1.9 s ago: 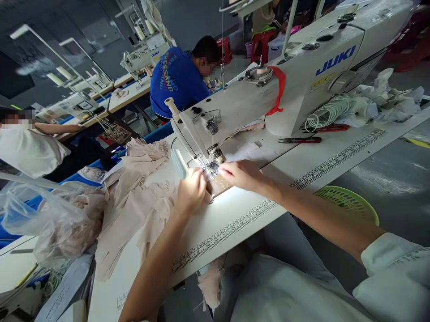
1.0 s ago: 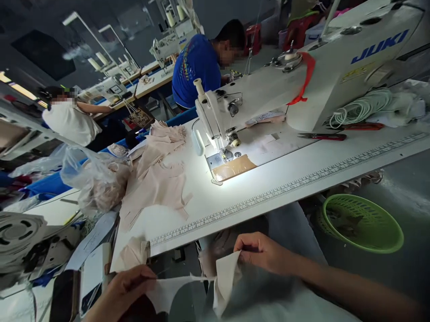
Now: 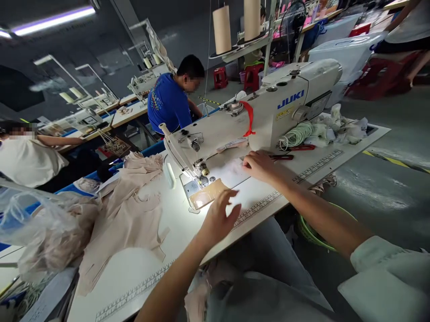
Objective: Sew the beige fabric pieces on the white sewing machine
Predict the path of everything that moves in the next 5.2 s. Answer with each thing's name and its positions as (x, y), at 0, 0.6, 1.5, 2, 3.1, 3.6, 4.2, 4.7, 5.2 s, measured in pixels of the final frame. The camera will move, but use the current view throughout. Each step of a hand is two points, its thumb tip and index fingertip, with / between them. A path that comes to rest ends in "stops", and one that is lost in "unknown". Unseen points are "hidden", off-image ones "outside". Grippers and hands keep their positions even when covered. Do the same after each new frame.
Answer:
beige fabric piece: (131, 228) (131, 228) (131, 228) (117, 236) (135, 233) (137, 221) (137, 221) (137, 221) (139, 224)
small translucent white strip: (239, 166) (231, 174) (201, 197) (195, 201) (198, 199) (201, 195) (202, 196) (203, 195) (205, 190)
left hand: (238, 205)/(241, 194) (228, 174)/(224, 182) (156, 225)/(160, 223) (149, 256)/(158, 249) (164, 207)/(163, 211) (199, 196)/(197, 200) (199, 196)/(197, 201) (200, 202)/(206, 198) (201, 200)/(207, 192)
right hand: (245, 166)/(245, 167) (236, 175)/(234, 171) (211, 190)/(208, 192) (207, 202)/(204, 204) (208, 205)/(208, 202) (208, 204)/(212, 203) (210, 198)/(212, 200) (209, 200)/(212, 202) (214, 187)/(213, 190)

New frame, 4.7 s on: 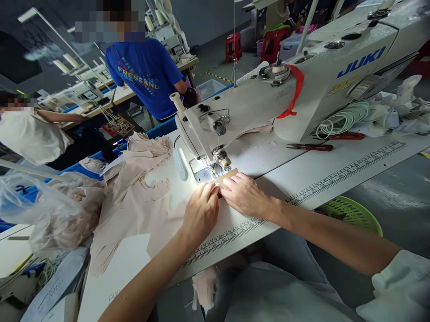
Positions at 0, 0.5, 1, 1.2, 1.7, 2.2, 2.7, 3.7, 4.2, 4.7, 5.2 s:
beige fabric piece: (144, 217) (147, 218) (147, 216) (148, 216) (148, 215) (143, 218) (159, 229) (153, 260) (165, 250) (169, 277) (152, 230)
small translucent white strip: (218, 188) (220, 182) (221, 180) (221, 172) (221, 171) (212, 181) (197, 186) (209, 190) (216, 192) (216, 192) (210, 194)
left hand: (214, 195)/(221, 190) (214, 191)/(220, 183) (215, 187)/(220, 180) (214, 188)/(218, 181) (213, 185)/(218, 179) (196, 183)/(199, 185) (186, 190)/(189, 197) (158, 240)/(169, 232) (166, 212)/(170, 213) (188, 230)/(187, 239) (197, 196)/(195, 199)
right hand: (224, 193)/(226, 195) (230, 179)/(228, 181) (230, 177)/(228, 180) (224, 165)/(226, 168) (222, 163)/(225, 168) (221, 178)/(218, 178) (200, 188)/(201, 183) (219, 186)/(217, 189) (228, 196)/(228, 196) (228, 198)/(226, 195) (218, 200)/(219, 196)

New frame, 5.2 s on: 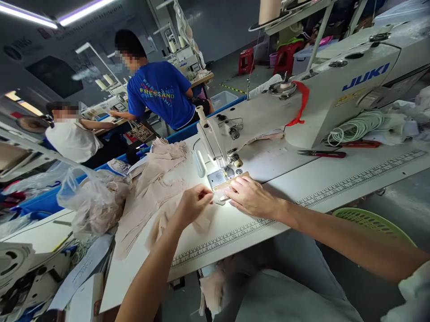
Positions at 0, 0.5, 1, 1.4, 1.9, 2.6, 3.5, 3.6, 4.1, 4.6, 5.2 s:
beige fabric piece: (171, 219) (177, 214) (176, 215) (174, 217) (170, 216) (188, 203) (180, 218) (175, 219) (172, 217) (175, 216) (176, 216)
left hand: (211, 194)/(209, 197) (224, 190)/(221, 193) (226, 189)/(222, 193) (222, 188)/(221, 191) (210, 190)/(212, 190) (191, 188)/(187, 190) (224, 193)/(223, 193) (223, 194)/(223, 196) (218, 198)/(216, 201) (224, 188)/(220, 193) (225, 194)/(223, 195)
right hand: (229, 199)/(231, 196) (234, 195)/(236, 195) (237, 191)/(237, 192) stops

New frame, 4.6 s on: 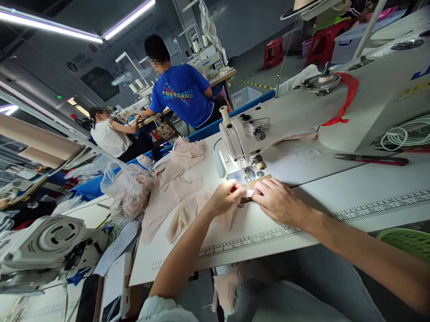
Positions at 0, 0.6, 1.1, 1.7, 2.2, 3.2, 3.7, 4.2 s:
small translucent white strip: (249, 192) (249, 193) (249, 193) (248, 191) (248, 192) (254, 183) (255, 176) (253, 175)
left hand: (243, 190)/(239, 195) (244, 196)/(242, 197) (244, 191)/(240, 195) (242, 190)/(240, 192) (240, 189)/(239, 193) (245, 193)/(250, 187) stops
right hand: (259, 198)/(258, 201) (259, 197)/(256, 200) (264, 195)/(260, 198) (267, 194)/(263, 198) (260, 195)/(253, 195) (271, 185)/(260, 184) (260, 173)/(259, 175) (256, 167)/(260, 174)

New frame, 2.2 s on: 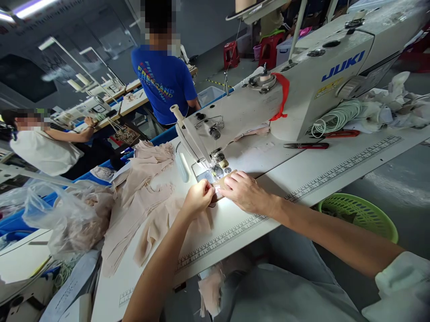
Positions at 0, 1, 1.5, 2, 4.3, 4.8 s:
small translucent white strip: (218, 191) (222, 181) (222, 174) (221, 173) hidden hidden
left hand: (210, 189)/(209, 193) (215, 192)/(220, 185) stops
right hand: (228, 192)/(223, 192) (238, 180)/(229, 181) (227, 170)/(226, 172) (222, 165)/(227, 171) (265, 194)/(261, 200) (235, 180)/(238, 182)

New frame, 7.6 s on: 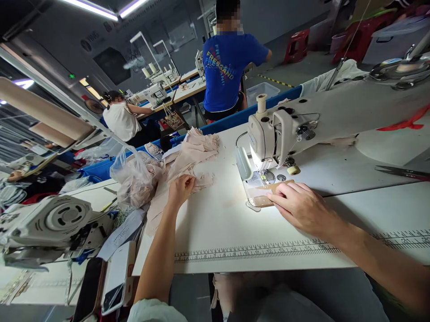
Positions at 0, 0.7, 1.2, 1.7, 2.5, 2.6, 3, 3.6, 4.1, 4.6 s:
beige fabric piece: (169, 197) (169, 197) (169, 197) (169, 197) (169, 198) (170, 198) (171, 198) (182, 191) (187, 208) (178, 215)
left hand: (193, 180)/(196, 183) (171, 172)/(172, 179) (168, 137)/(168, 139) (195, 190)/(190, 196) (183, 176)/(183, 180) (178, 174)/(178, 179) (177, 176)/(176, 179) (172, 177)/(169, 181) (223, 229)/(227, 218) (224, 221)/(218, 226)

